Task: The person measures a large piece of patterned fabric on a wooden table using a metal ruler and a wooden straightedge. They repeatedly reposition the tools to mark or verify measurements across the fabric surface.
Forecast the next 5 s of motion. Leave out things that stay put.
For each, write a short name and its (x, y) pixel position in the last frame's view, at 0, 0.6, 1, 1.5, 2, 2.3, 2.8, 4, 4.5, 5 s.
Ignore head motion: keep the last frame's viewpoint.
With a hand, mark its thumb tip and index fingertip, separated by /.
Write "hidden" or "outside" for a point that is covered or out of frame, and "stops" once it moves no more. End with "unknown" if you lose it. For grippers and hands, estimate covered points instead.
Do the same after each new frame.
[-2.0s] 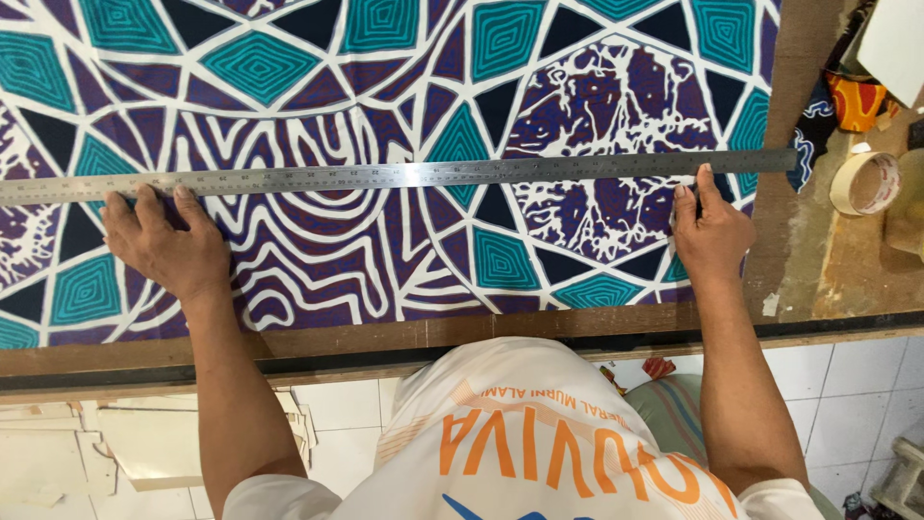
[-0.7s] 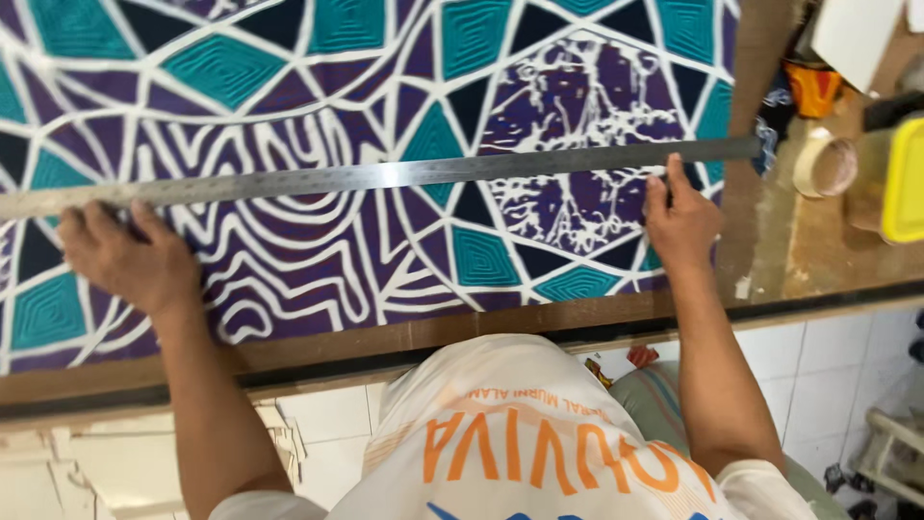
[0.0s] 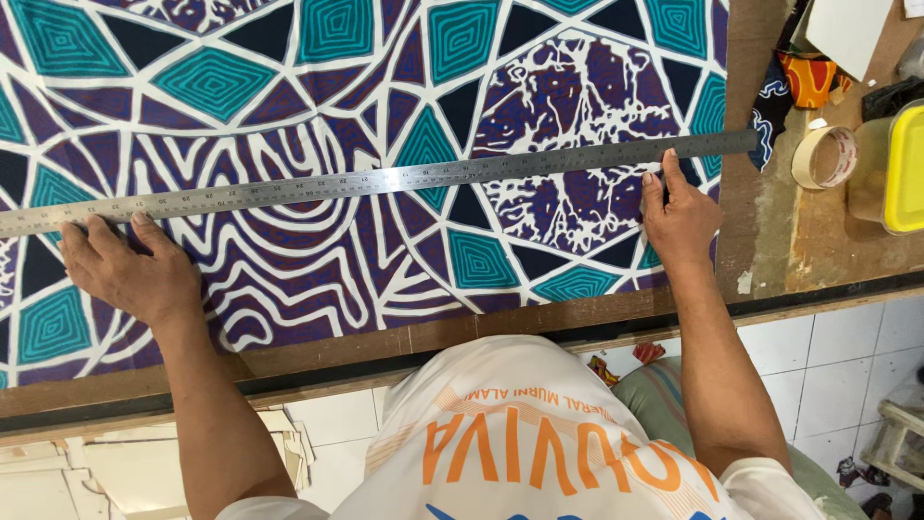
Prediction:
long metal ruler: (354, 183) (376, 184) (374, 181) (367, 181) (347, 188) (333, 184) (345, 189) (353, 188) (340, 193) (340, 192)
left hand: (140, 232)/(97, 226) (159, 238)/(162, 252) (151, 244)/(168, 259) (141, 239)/(144, 244) (121, 243)/(119, 245) (106, 231)/(63, 222) (119, 237)/(73, 225) (117, 245)/(85, 236) (114, 245)/(65, 234) (115, 242)/(65, 235)
right hand: (647, 176)/(665, 151) (655, 181)/(675, 156) (653, 181)/(674, 155) (706, 181)/(728, 162) (717, 181)/(735, 165) (715, 182)/(730, 158) (726, 186)/(727, 162) stops

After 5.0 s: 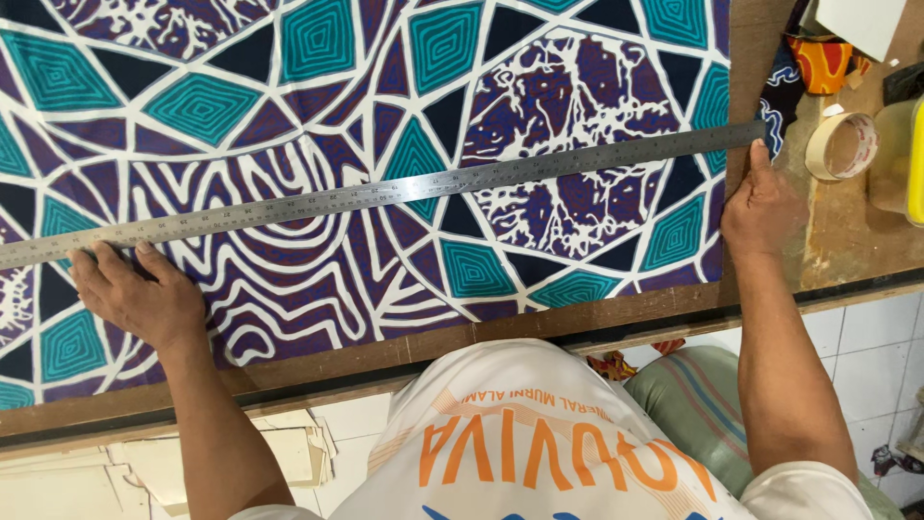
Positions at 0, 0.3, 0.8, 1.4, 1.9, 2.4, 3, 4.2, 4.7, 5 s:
long metal ruler: (346, 198) (348, 197) (343, 199) (370, 191) (384, 191) (385, 190) (367, 192) (354, 177) stops
left hand: (143, 254)/(100, 250) (142, 254)/(99, 248) (142, 252)/(94, 245) (152, 262)/(135, 257) (156, 255)/(120, 244) (156, 260)/(117, 254) (142, 268)/(102, 256) (370, 336)/(316, 337) (519, 310)/(469, 311) (554, 310)/(506, 311)
right hand: (753, 174)/(750, 147) (753, 175)/(751, 148) (752, 173)/(749, 149) (751, 171)/(752, 142) (755, 168)/(761, 139) (753, 167)/(759, 132) (747, 164)/(753, 125) (725, 188)/(725, 169) (725, 191)/(728, 172) (726, 192)/(725, 187)

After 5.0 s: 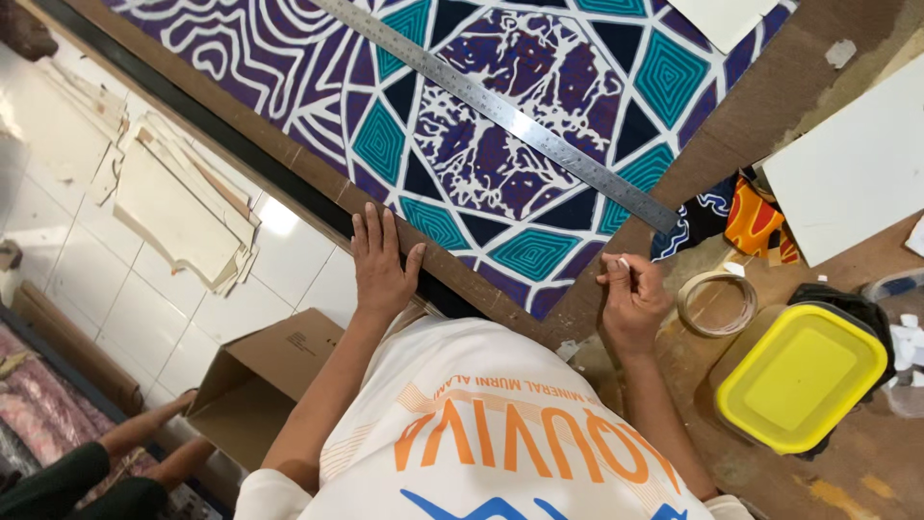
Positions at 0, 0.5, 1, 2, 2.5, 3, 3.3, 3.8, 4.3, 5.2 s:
long metal ruler: (354, 17) (354, 17) (345, 12) (332, 21) (338, 23) (339, 21) (341, 23) (343, 15) (347, 20) (350, 22)
small white tailor's chalk: (624, 264) (619, 270) (622, 234) (618, 235) (621, 238) (623, 234) hidden hidden hidden hidden
left hand: (419, 246)/(385, 210) (391, 221)/(365, 191) (400, 98)/(373, 64) (425, 88)/(395, 52) (428, 90)/(398, 52) (431, 89)/(388, 51) (433, 89)/(391, 52) stops
right hand: (611, 263)/(616, 259) (612, 263)/(621, 264) (614, 230)/(623, 231) (611, 231)/(618, 236) (615, 234)/(623, 240) (617, 231)/(624, 239) (617, 232)/(624, 240) (626, 234)/(635, 240) (631, 235)/(637, 243) (635, 250)/(640, 256)

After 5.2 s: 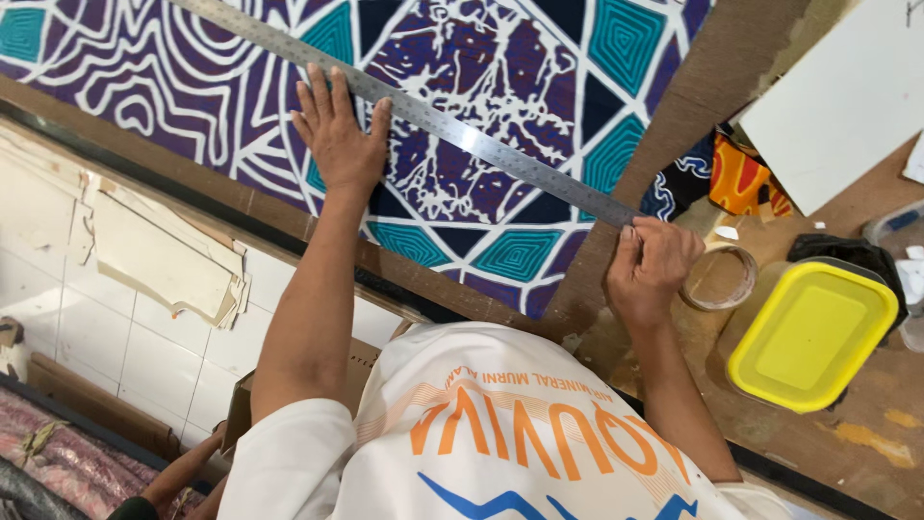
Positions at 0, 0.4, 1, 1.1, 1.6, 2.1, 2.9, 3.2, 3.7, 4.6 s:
long metal ruler: (282, 43) (283, 43) (293, 42) (293, 41) (283, 34) (278, 33) (278, 33) (278, 33) (292, 58) (267, 58)
small white tailor's chalk: hidden hidden hidden hidden (654, 216) (641, 228) (619, 249) (600, 245) (286, 71) hidden
left hand: (387, 103)/(335, 69) (393, 102)/(342, 70) (396, 94)/(345, 65) (396, 93)/(344, 65) (397, 90)/(344, 62) (394, 163)/(358, 124) (267, 183)/(258, 165) (181, 90)/(163, 68) (192, 43)/(157, 19) (211, 56)/(158, 19)
right hand: (627, 229)/(633, 236) (626, 235)/(631, 240) (627, 231)/(634, 235) (626, 230)/(634, 235) (647, 214)/(657, 210) (638, 239)/(648, 245) (620, 255)/(624, 247) (596, 246)/(598, 241) (295, 79)/(287, 71) (150, 10)/(152, 7)

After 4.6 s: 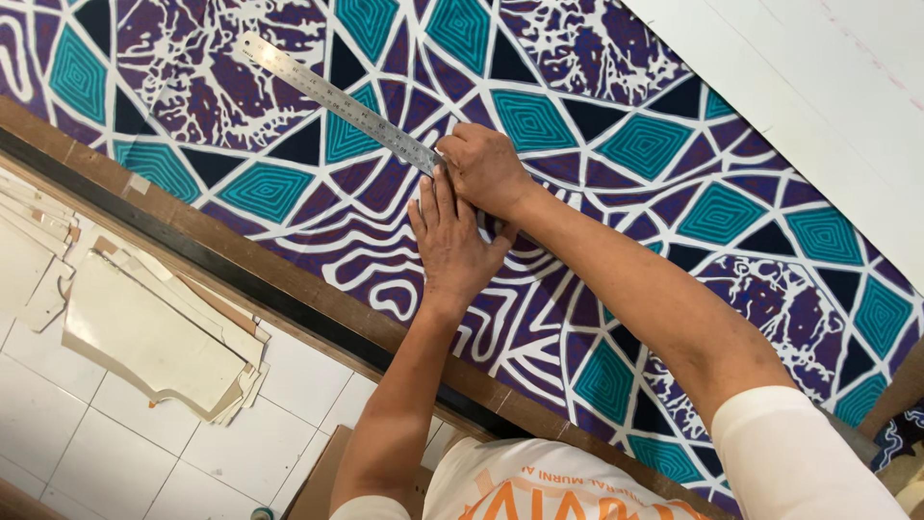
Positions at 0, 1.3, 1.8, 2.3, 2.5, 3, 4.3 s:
long metal ruler: (513, 211) (563, 246) (554, 239) (548, 238) (552, 240) (552, 240) (540, 237)
left hand: (515, 229)/(460, 175) (540, 233)/(468, 179) (584, 271)/(571, 245) (597, 284)/(573, 251) (600, 283)/(574, 254) (604, 282)/(572, 263) (654, 337)/(660, 311)
right hand: (445, 160)/(449, 158) (741, 339)/(729, 325) (599, 248)/(602, 241) (584, 251)/(590, 252) (611, 274)/(617, 272) (753, 360)/(752, 351) (678, 314)/(682, 308)

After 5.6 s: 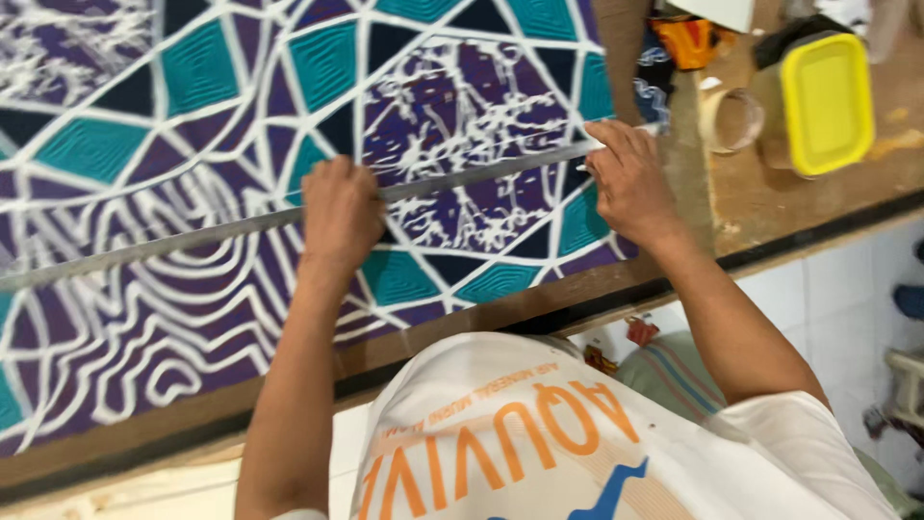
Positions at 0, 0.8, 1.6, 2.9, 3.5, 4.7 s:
long metal ruler: (267, 221) (313, 299) (312, 235) (281, 204) stops
small white tailor's chalk: hidden (566, 234) (572, 166) (572, 148) (618, 164) (621, 156)
left hand: (373, 200)/(370, 191) (408, 282)/(402, 274) (325, 240)/(307, 212) (293, 212)/(238, 214) stops
right hand: (591, 168)/(593, 166) (571, 235)/(573, 231) (578, 162)/(577, 163) (577, 149)/(580, 143) (626, 164)/(625, 160) (626, 157)/(627, 152)

